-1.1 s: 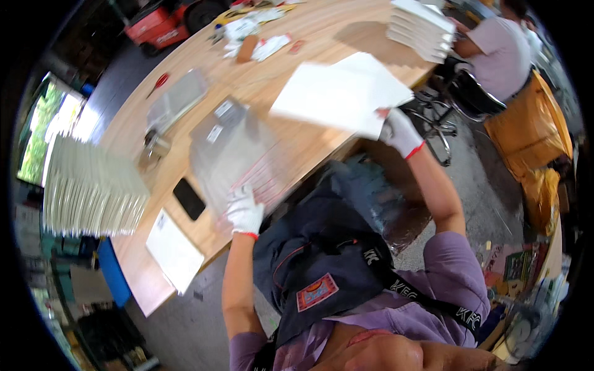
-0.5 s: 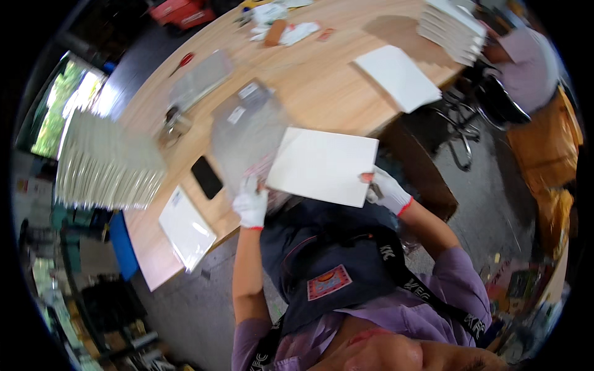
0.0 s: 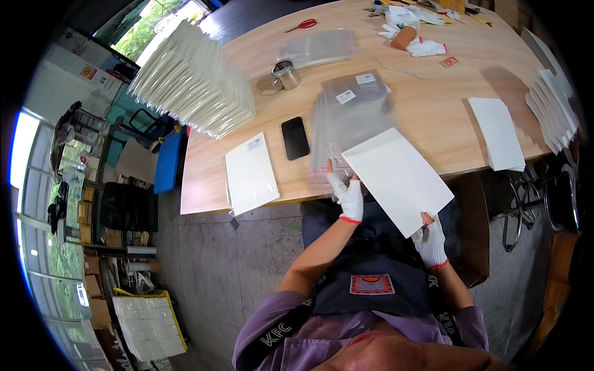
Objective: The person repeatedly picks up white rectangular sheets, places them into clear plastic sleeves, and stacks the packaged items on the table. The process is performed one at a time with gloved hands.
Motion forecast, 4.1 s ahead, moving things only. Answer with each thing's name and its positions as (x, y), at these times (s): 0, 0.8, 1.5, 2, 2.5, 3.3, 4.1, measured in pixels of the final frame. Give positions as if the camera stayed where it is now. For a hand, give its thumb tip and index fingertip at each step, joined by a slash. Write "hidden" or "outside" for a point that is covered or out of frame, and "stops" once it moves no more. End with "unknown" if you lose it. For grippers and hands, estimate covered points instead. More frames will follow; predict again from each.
white rectangular sheet: (397, 179) (368, 154) (367, 157) (365, 160) (360, 168) (282, 146) (254, 175)
clear plastic sleeve: (355, 135) (370, 158) (368, 160) (367, 163) (361, 168) (282, 146) (255, 175)
left hand: (355, 175)/(334, 160) (366, 217)/(374, 214) (345, 215)/(351, 219) (344, 217)/(344, 214) (329, 209)/(331, 208) (285, 196)/(283, 179) (291, 194)/(289, 185)
right hand: (426, 210)/(422, 205) (389, 212)/(380, 204) (371, 220)/(370, 218) (437, 207)/(442, 197) (403, 191)/(406, 194) (504, 172)/(499, 175) (513, 151)/(508, 156)

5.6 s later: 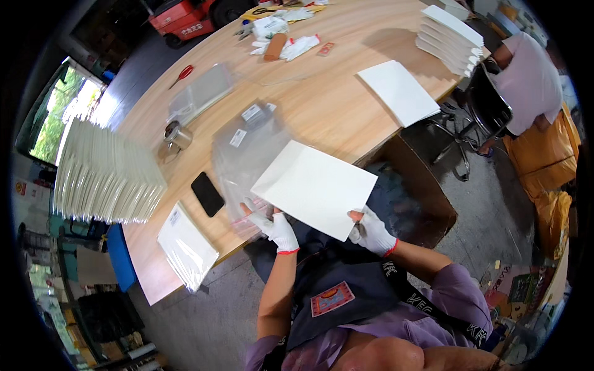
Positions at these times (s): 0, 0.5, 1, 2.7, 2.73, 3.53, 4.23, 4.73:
white rectangular sheet: (315, 188) (304, 184) (282, 178) (284, 194) (285, 194) (180, 247) (186, 245) (186, 245)
clear plastic sleeve: (252, 174) (299, 182) (287, 179) (285, 194) (285, 194) (180, 248) (186, 245) (186, 245)
white rectangular sheet: (399, 92) (399, 92) (399, 92) (399, 92) (399, 92) (399, 92) (356, 103) (317, 182)
left hand: (271, 205)/(253, 199) (313, 232)/(318, 227) (295, 238)/(302, 237) (311, 239)/(316, 230) (307, 235)/(313, 228) (190, 271)/(193, 265) (258, 198)/(253, 187) (251, 190)/(251, 181)
right hand: (351, 211)/(347, 205) (334, 221)/(328, 214) (311, 232)/(310, 227) (331, 193)/(334, 200) (335, 192)/(336, 199) (415, 114)/(411, 121) (404, 118)/(400, 118) (359, 192)/(353, 188)

